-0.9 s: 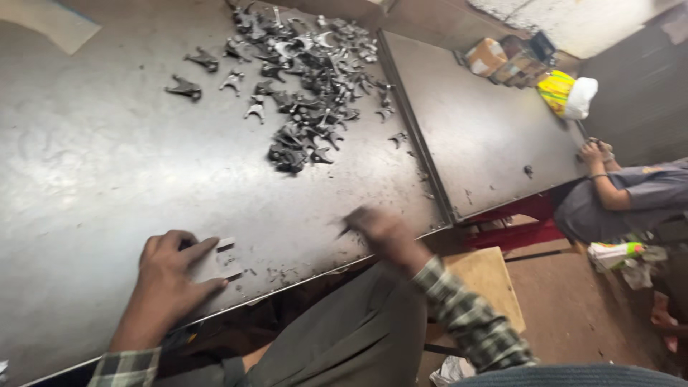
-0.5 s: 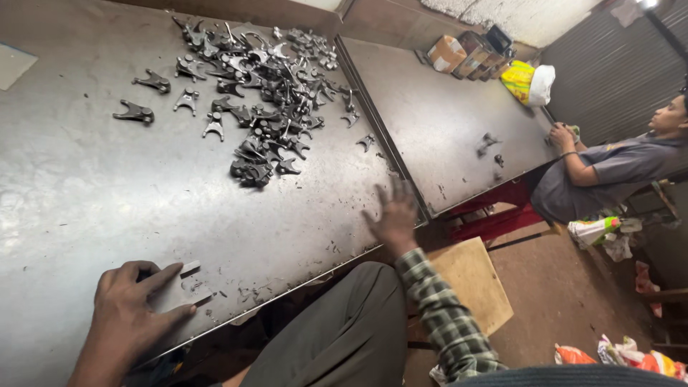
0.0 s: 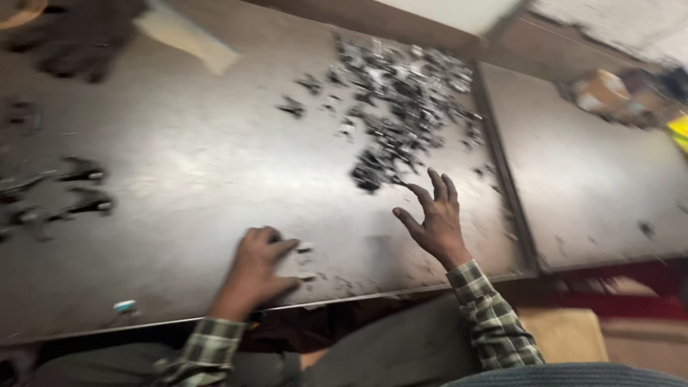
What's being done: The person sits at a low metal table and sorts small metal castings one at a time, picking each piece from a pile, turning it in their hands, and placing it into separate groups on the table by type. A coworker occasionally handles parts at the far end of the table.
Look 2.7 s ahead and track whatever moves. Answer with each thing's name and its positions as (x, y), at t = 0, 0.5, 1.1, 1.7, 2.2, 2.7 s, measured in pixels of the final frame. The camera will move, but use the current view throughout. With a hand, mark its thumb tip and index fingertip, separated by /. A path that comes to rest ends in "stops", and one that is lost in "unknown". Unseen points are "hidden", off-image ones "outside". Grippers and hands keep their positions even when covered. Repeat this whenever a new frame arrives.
forked metal casting: (291, 108) (291, 108) (270, 138) (357, 233) (349, 260) (327, 255)
forked metal casting: (310, 84) (310, 84) (278, 121) (341, 195) stops
left hand: (294, 284)/(294, 243) (311, 288)/(312, 252) (316, 284)/(317, 249) (312, 279)/(312, 244) stops
right hand: (396, 213)/(411, 186) (336, 52)/(345, 46) (268, 149)/(267, 129) (370, 245)/(375, 225) (357, 271)/(357, 246) (341, 262)/(342, 244)

